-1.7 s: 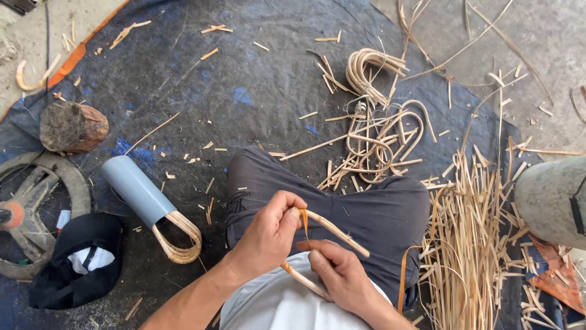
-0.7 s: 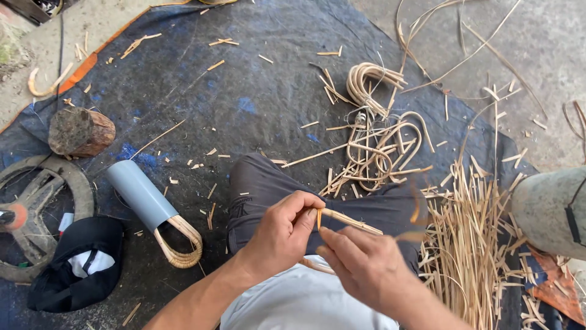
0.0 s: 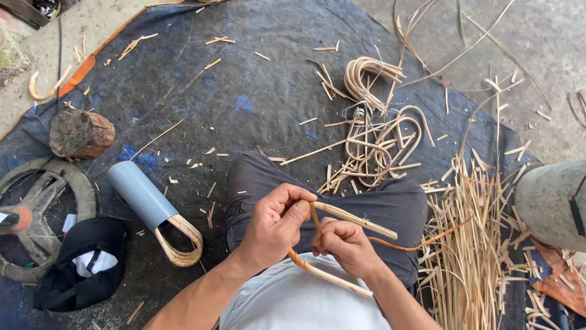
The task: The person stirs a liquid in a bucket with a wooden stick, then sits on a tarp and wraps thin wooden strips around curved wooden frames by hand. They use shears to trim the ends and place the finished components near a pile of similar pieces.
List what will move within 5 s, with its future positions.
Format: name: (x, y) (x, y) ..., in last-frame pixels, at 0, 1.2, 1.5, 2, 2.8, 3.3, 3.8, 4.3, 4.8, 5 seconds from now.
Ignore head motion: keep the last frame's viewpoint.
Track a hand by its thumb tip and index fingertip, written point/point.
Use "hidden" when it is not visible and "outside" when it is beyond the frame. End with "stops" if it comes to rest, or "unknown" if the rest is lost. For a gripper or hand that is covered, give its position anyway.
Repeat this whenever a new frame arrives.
U-shaped rattan frame: (309, 205) (308, 213) (308, 210) (314, 225) (322, 206) (318, 215) (331, 228) (301, 188) (322, 218) (327, 221)
long orange binding strip: (398, 248) (394, 213) (396, 220) (407, 173) (403, 223) (392, 209) (411, 162) (386, 186) (415, 224) (417, 237)
left hand: (306, 207)/(313, 203) (300, 212)/(308, 210) (303, 211)/(311, 210) (311, 224)/(310, 220) (315, 212)/(318, 205) (313, 213)/(318, 212) (329, 229)/(327, 228) (327, 229)/(333, 217) (322, 223)/(324, 210) (322, 221)/(327, 212)
right hand: (326, 232)/(323, 240) (320, 244)/(311, 237) (323, 244)/(321, 251) (332, 214)/(332, 202) (329, 233)/(322, 232) (346, 254)/(336, 241) (355, 207)/(351, 199) (340, 250)/(340, 240) (339, 241)/(333, 234) (336, 244)/(332, 229)

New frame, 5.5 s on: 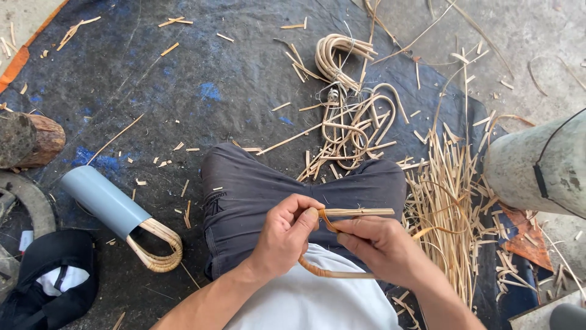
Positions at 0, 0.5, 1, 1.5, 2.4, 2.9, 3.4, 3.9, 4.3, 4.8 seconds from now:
U-shaped rattan frame: (319, 213) (327, 231) (293, 185) (323, 213) (297, 199) (314, 215) (311, 206) (291, 193) (281, 236) (276, 237)
long orange binding strip: (421, 233) (373, 173) (383, 198) (382, 179) (397, 194) (385, 180) (453, 188) (343, 210) (288, 142) (277, 138)
left hand: (314, 212)/(321, 210) (326, 227)/(329, 230) (322, 225)/(329, 214) (322, 223)/(322, 209) (325, 248)/(327, 237) (312, 226)/(312, 213) (305, 209)/(309, 202) (290, 192)/(295, 194) (292, 195)/(294, 195) (289, 196)/(291, 198)
right hand: (342, 241)/(335, 228) (351, 213)/(342, 204) (331, 242)/(327, 235) (331, 235)/(329, 233) (328, 237)/(332, 234) (321, 229)/(323, 222) (337, 221)/(337, 209) (463, 212)/(470, 198) (373, 295)/(380, 289) (360, 308)/(375, 307)

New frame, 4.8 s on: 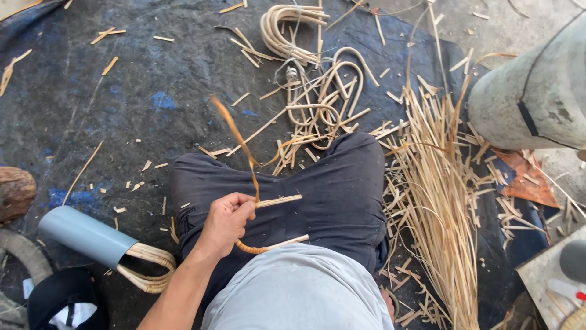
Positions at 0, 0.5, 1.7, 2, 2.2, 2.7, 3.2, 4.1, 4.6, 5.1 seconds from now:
U-shaped rattan frame: (249, 248) (247, 250) (268, 216) (268, 217) (266, 218) (256, 252) (291, 221) (288, 226) (286, 227) (289, 231)
long orange binding strip: (240, 139) (257, 142) (297, 136) (299, 132) (238, 96) stops
green-handled shears: hidden hidden (304, 214) (300, 209) (309, 206) (338, 247) (371, 294) stops
left hand: (253, 203)/(258, 204) (253, 204)/(258, 207) (256, 214)/(263, 214) (256, 216)/(262, 216) (256, 216)/(260, 218) (253, 208)/(260, 207) (283, 220)/(291, 220) (280, 226)/(286, 224) stops
right hand: (362, 288)/(377, 283) (369, 280)/(385, 272) (304, 227)/(326, 209) (299, 221)/(325, 215) (310, 219)/(334, 220) (406, 262)/(413, 260) (300, 218)/(303, 200) (295, 208)/(297, 202) (293, 227)/(292, 219) (307, 222)/(299, 225)

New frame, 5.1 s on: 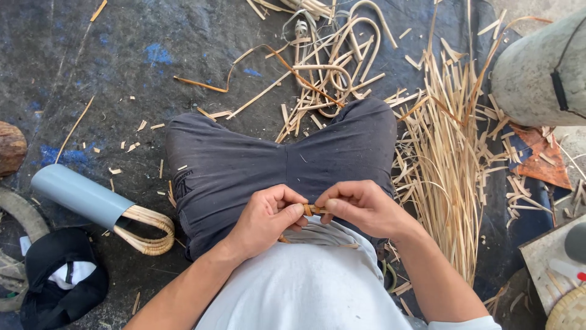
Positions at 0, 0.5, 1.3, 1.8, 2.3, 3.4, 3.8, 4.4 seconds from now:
right hand: (328, 201)/(319, 203) (322, 201)/(323, 207) (317, 203)/(320, 208) (319, 206)/(319, 204) (317, 210)/(313, 202) (321, 203)/(317, 202) (317, 207)/(314, 202) (313, 225)/(316, 221)

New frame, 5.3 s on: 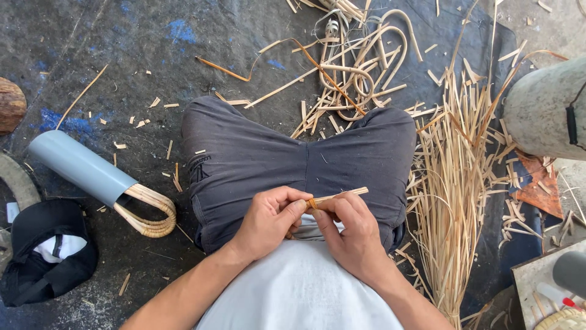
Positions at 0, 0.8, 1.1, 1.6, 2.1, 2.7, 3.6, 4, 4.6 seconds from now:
U-shaped rattan frame: (311, 204) (323, 187) (341, 182) (349, 177) (313, 194) (279, 245) (282, 244) (288, 245) (304, 215)
left hand: (302, 203)/(312, 200) (311, 196)/(316, 188) (332, 197)/(333, 189) (339, 199)/(341, 192) (293, 236)/(311, 218) (253, 263)/(270, 258) (267, 257)/(275, 247) (280, 257)/(274, 242) (298, 225)/(291, 200)
right hand: (317, 213)/(319, 205) (330, 194)/(331, 189) (345, 190)/(348, 180) (351, 201)/(349, 186) (313, 215)/(315, 219) (290, 270)/(296, 259) (290, 252)/(323, 254) (296, 250)/(317, 256) (310, 229)/(313, 204)

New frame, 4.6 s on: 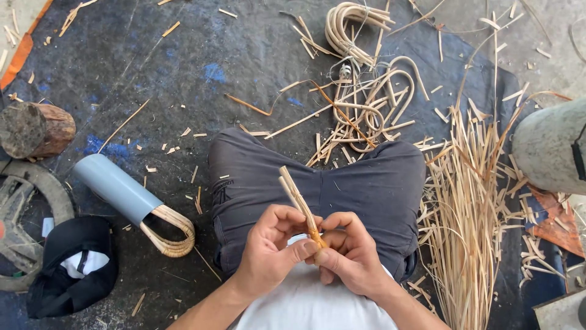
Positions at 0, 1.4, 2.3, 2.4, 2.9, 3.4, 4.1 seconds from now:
U-shaped rattan frame: (315, 237) (285, 222) (303, 193) (315, 190) (399, 165) (399, 176) (379, 173)
green-handled shears: hidden hidden (443, 290) (443, 290) (443, 290) (450, 297) (398, 238)
left hand: (309, 244)/(303, 222) (281, 198)/(282, 212) (277, 191)/(275, 180) (285, 181)/(284, 169) (347, 180)/(349, 163) (358, 187)/(358, 176) (351, 200)/(349, 186)
right hand: (321, 251)/(323, 227) (289, 245)/(288, 241) (445, 241)/(443, 241) (428, 265)/(435, 268) (397, 297)/(415, 297) (417, 281)/(443, 266) (384, 254)/(409, 241)

